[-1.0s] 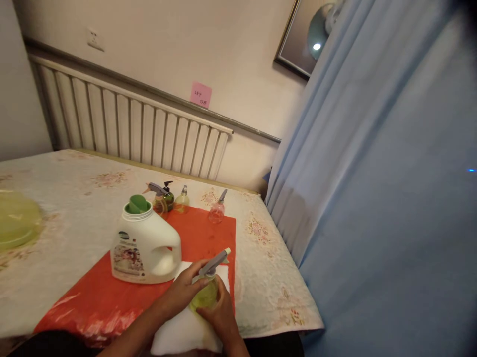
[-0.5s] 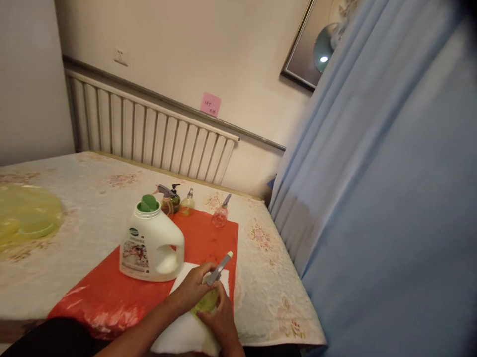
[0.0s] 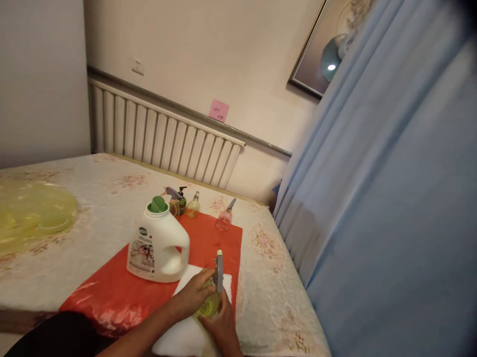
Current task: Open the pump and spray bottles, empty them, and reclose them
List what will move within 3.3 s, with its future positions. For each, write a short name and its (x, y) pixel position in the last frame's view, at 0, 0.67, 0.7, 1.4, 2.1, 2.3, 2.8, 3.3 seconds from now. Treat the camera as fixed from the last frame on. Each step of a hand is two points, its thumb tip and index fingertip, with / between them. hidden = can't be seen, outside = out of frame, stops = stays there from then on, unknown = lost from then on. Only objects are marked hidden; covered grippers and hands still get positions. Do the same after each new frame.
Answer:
grey trigger spray head: (219, 272) (220, 273) (220, 273) (221, 274) (222, 273) (221, 267) (214, 240) (197, 239)
left hand: (216, 289)/(221, 280) (216, 288)/(219, 281) (216, 289)/(218, 281) (216, 290)/(218, 281) (216, 292)/(223, 282) (219, 289)/(223, 277) (222, 258)/(219, 255) (209, 254)/(207, 250)

